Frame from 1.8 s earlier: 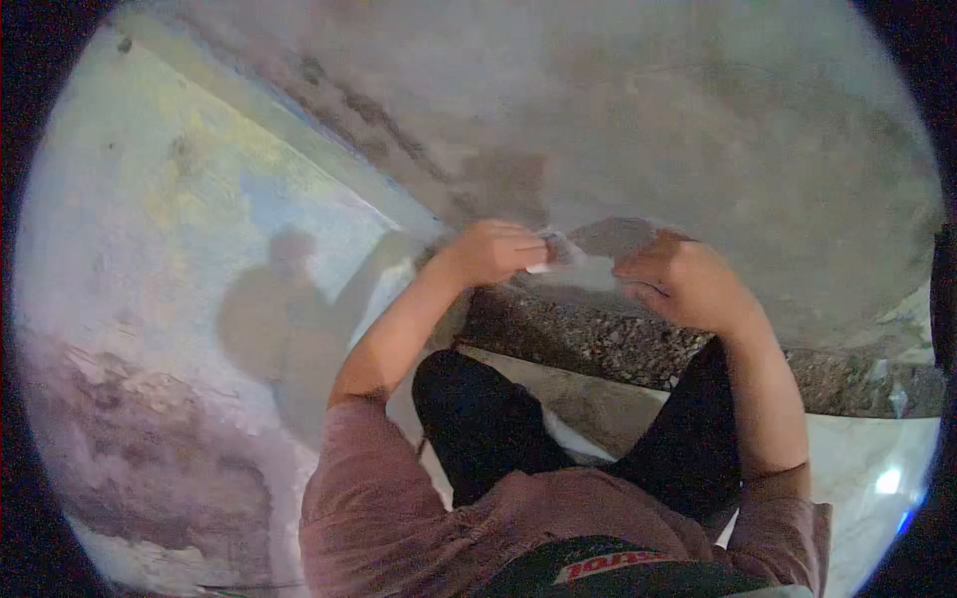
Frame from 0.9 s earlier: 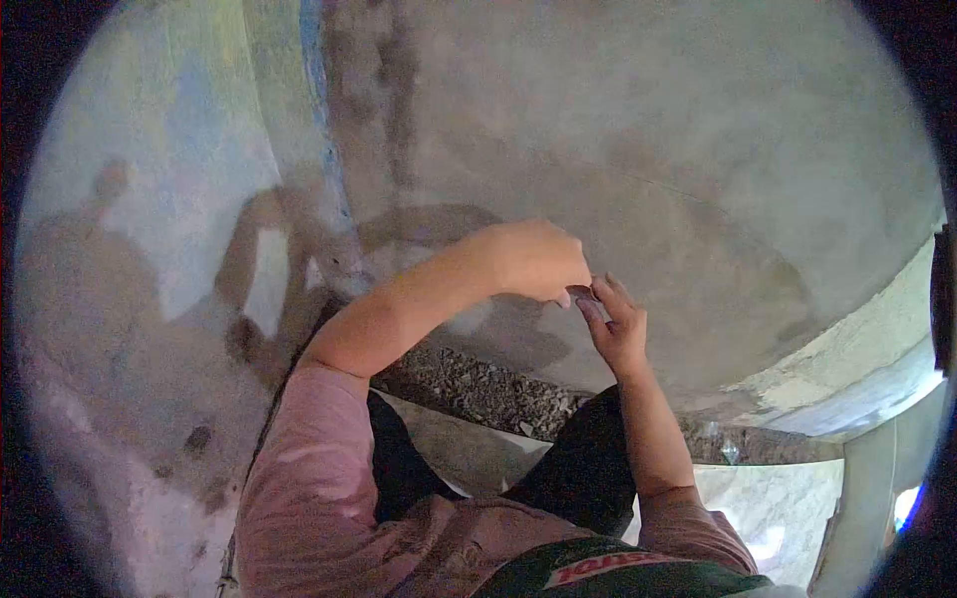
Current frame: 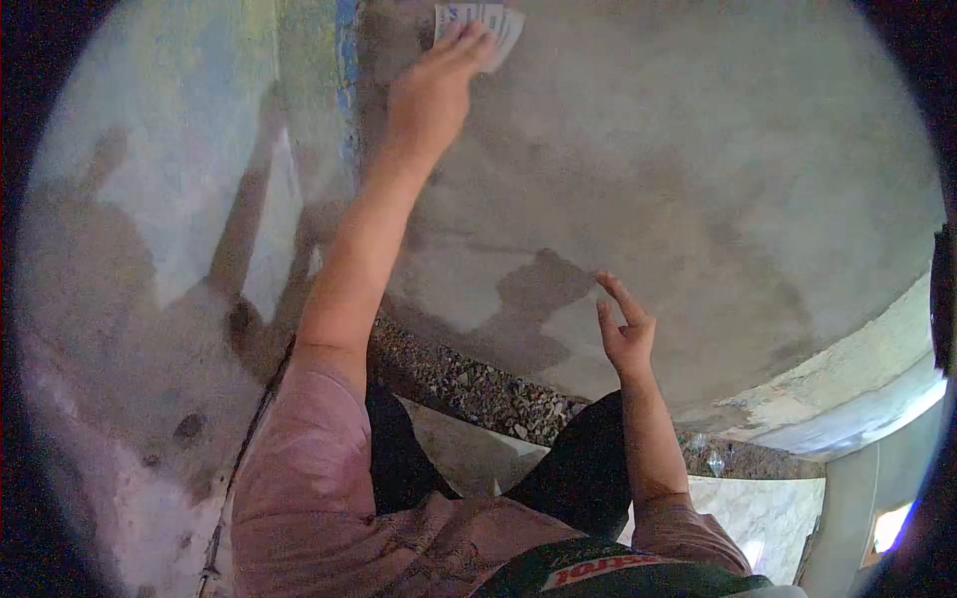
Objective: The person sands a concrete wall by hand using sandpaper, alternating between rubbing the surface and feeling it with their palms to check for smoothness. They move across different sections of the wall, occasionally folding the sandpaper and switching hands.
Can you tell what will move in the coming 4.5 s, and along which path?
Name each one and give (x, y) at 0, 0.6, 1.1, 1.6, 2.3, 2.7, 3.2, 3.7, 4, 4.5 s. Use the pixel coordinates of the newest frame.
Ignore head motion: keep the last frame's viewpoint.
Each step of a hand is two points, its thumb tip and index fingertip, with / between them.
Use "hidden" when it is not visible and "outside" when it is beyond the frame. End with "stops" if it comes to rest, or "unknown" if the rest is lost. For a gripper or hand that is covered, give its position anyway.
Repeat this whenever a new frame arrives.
folded sandpaper with white, blue-printed backing: (480, 33) (583, 173) (514, 89) outside (540, 66) outside (588, 55) (600, 156) (553, 273) (557, 286)
left hand: (458, 63)/(491, 35) (526, 162)/(568, 164) (423, 76)/(426, 10) (412, 83)/(420, 44) (401, 75)/(407, 46) (443, 94)/(454, 65) (470, 121)/(483, 90) (486, 143)/(504, 100) (533, 288)/(589, 214) (544, 272)/(577, 250)
right hand: (602, 305)/(606, 277) (567, 187)/(609, 110) (560, 109)/(527, 103) outside (593, 86)/(559, 72) (649, 27)/(621, 2) (638, 77)/(610, 66) (656, 179)/(623, 165) (563, 302)/(547, 278) (566, 298)/(563, 273)

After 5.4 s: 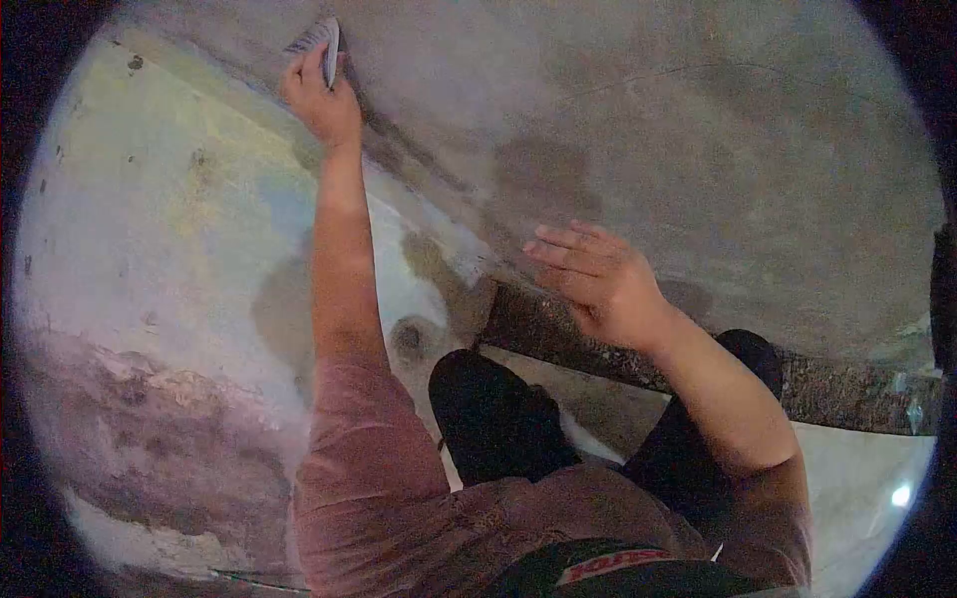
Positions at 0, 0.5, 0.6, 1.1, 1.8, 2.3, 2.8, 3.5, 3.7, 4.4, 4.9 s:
folded sandpaper with white, blue-printed backing: (318, 49) (351, 67) (317, 61) (366, 84) (416, 95) (360, 96) (338, 92) (397, 93) (333, 84) (375, 107) (577, 238)
left hand: (343, 52)/(310, 38) (352, 89)/(366, 53) (337, 79)/(346, 43) (384, 109)/(408, 86) (410, 103)/(414, 75) (362, 116)/(379, 80) (372, 117)/(377, 80) (395, 116)/(414, 89) (356, 107)/(355, 75) (374, 134)/(376, 102) (555, 244)/(574, 241)
right hand: (570, 299)/(548, 281) (567, 303)/(537, 283) (565, 305)/(537, 287) (593, 326)/(573, 309) (608, 367)/(605, 338) (600, 386)/(589, 358) (594, 390)/(578, 365) (588, 382)/(571, 349) (592, 383)/(584, 353) (605, 377)/(589, 349) (587, 256)/(571, 208)

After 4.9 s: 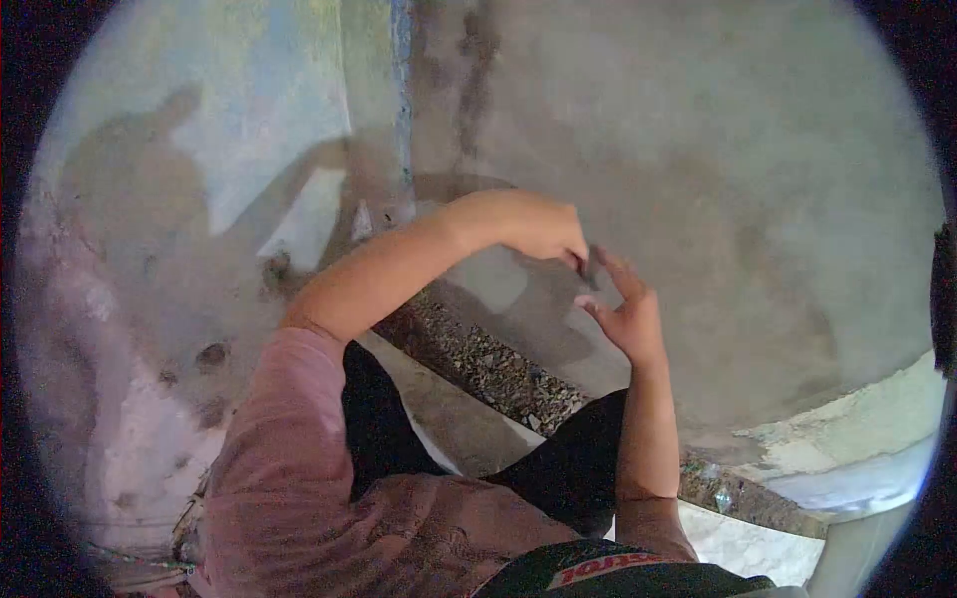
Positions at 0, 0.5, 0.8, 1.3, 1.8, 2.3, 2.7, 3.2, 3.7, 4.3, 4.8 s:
folded sandpaper with white, blue-printed backing: (586, 269) (594, 208) (596, 93) (579, 32) (555, 81) (539, 103) (552, 11) (544, 62) (516, 100) (547, 57) (568, 48)
left hand: (568, 264)/(577, 269) (550, 219)/(572, 190) (480, 88)/(490, 65) (471, 41)/(473, 34) (455, 41)/(457, 35) (451, 38)/(453, 32) (470, 46)/(473, 41) (471, 46)/(473, 39) (449, 38)/(451, 34) (425, 31)/(427, 28) (436, 34)/(438, 30)
right hand: (587, 288)/(604, 247) (616, 230)/(599, 202) (639, 115)/(616, 87) (603, 72)/(573, 57) (588, 110)/(558, 108) (569, 123)/(545, 124) (586, 34)/(553, 18) (586, 79)/(548, 66) (557, 93)/(521, 83) (587, 78)/(550, 65) (614, 77)/(573, 55)

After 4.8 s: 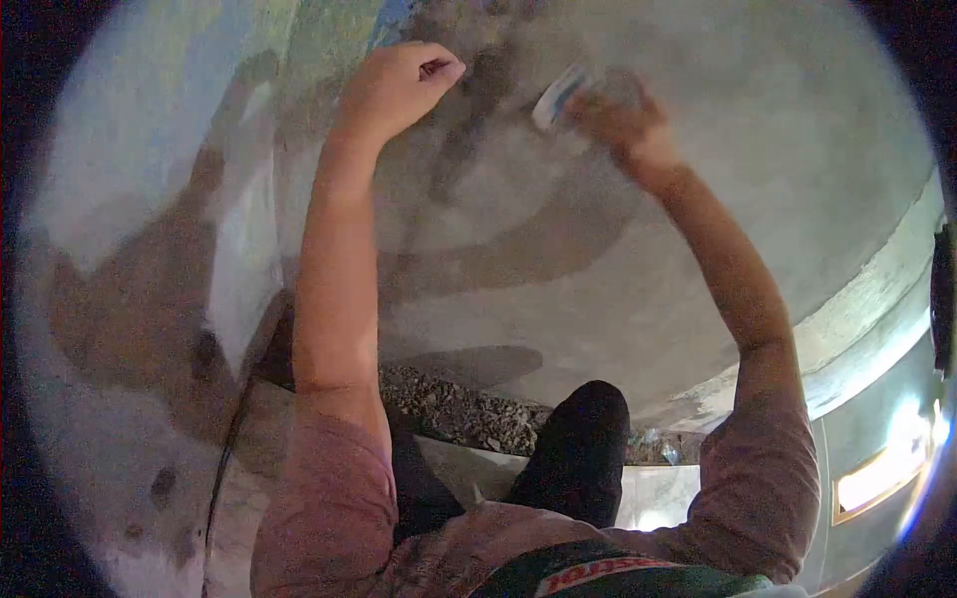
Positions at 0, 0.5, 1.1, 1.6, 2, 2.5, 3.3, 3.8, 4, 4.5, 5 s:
folded sandpaper with white, blue-printed backing: (567, 102) (589, 118) (685, 89) (702, 98) (589, 255) hidden hidden hidden hidden hidden (800, 210)
left hand: (458, 68)/(449, 62) (470, 73)/(461, 65) (477, 74)/(472, 67) (513, 93)/(507, 86) (577, 213)/(587, 177) (584, 329)/(593, 296) (689, 205)/(724, 176) (729, 197)/(752, 156) (724, 203)/(754, 166) (713, 232)/(740, 204) (633, 198)/(648, 163)
right hand: (603, 133)/(575, 111) (625, 129)/(603, 102) (679, 123)/(666, 99) (698, 124)/(693, 97) (614, 281)/(593, 268) (577, 316)/(570, 303) (580, 374)/(569, 374) (566, 378)/(556, 378) (567, 383)/(555, 380) (576, 386)/(556, 386) (790, 239)/(800, 222)

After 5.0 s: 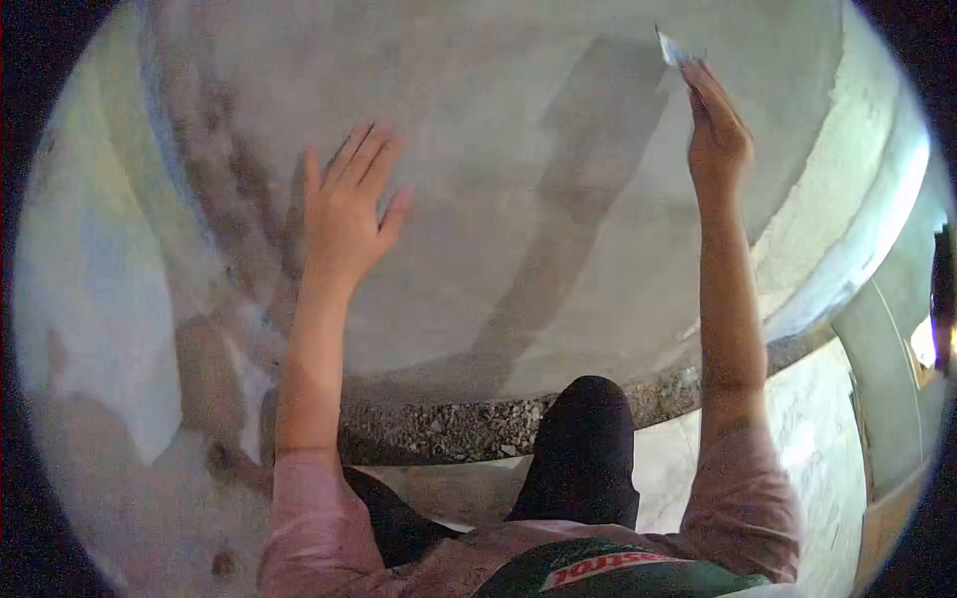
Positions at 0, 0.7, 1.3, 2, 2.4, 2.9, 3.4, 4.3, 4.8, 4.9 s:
folded sandpaper with white, blue-printed backing: (673, 49) (532, 52) (535, 83) (615, 36) (551, 86) (601, 34) (599, 27) hidden hidden hidden
left hand: (408, 186)/(401, 139) (389, 194)/(386, 154) (398, 200)/(395, 160) (393, 210)/(391, 173) (395, 210)/(392, 177) (400, 206)/(399, 177) (374, 192)/(375, 163) (440, 170)/(438, 107) (597, 153)/(614, 83) (607, 143)/(623, 71)
right hand: (687, 98)/(679, 65) (568, 93)/(539, 79) (565, 107)/(534, 98) (619, 68)/(590, 46) (593, 95)/(563, 75) (630, 63)/(603, 38) (617, 58)/(592, 41) (500, 391)/(475, 391) (530, 402)/(501, 408) (534, 404)/(504, 412)

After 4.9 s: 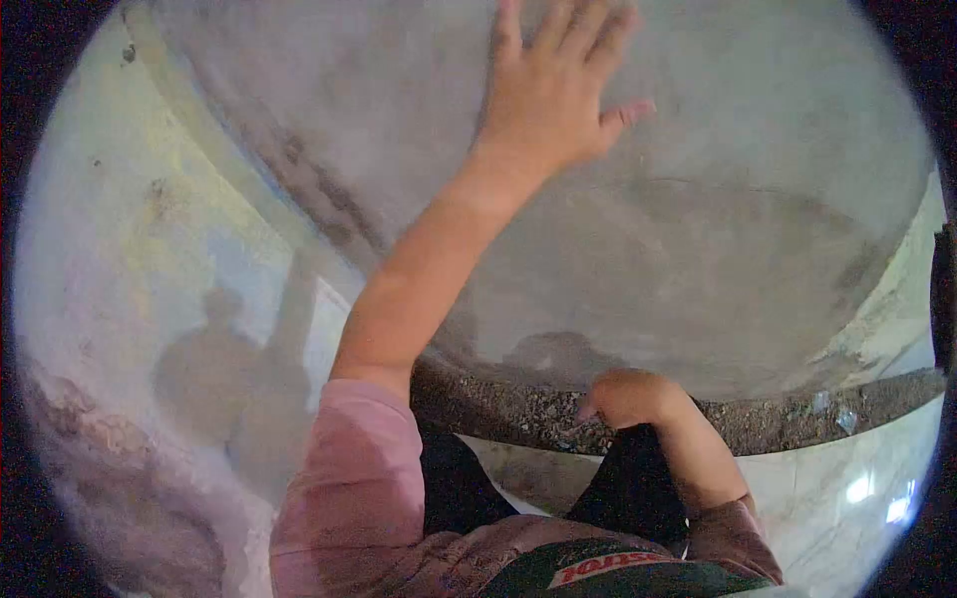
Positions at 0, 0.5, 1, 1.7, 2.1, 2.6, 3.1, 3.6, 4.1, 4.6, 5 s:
folded sandpaper with white, blue-printed backing: hidden hidden hidden (745, 102) (555, 14) (512, 22) outside outside outside (507, 64) outside
left hand: (653, 117)/(640, 15) (518, 62)/outside (582, 84)/outside (498, 198)/(462, 142) (487, 210)/(457, 158) (476, 210)/(457, 164) (476, 211)/(459, 167) (469, 216)/(456, 174) (453, 213)/(439, 171) (431, 215)/(422, 170) (426, 212)/(415, 169)
right hand: (610, 416)/(578, 417) (611, 416)/(579, 419) (604, 401)/(566, 402) (742, 144)/(721, 113) (603, 30)/(555, 9) (572, 39)/(522, 32) outside outside outside (560, 45)/(512, 27) outside

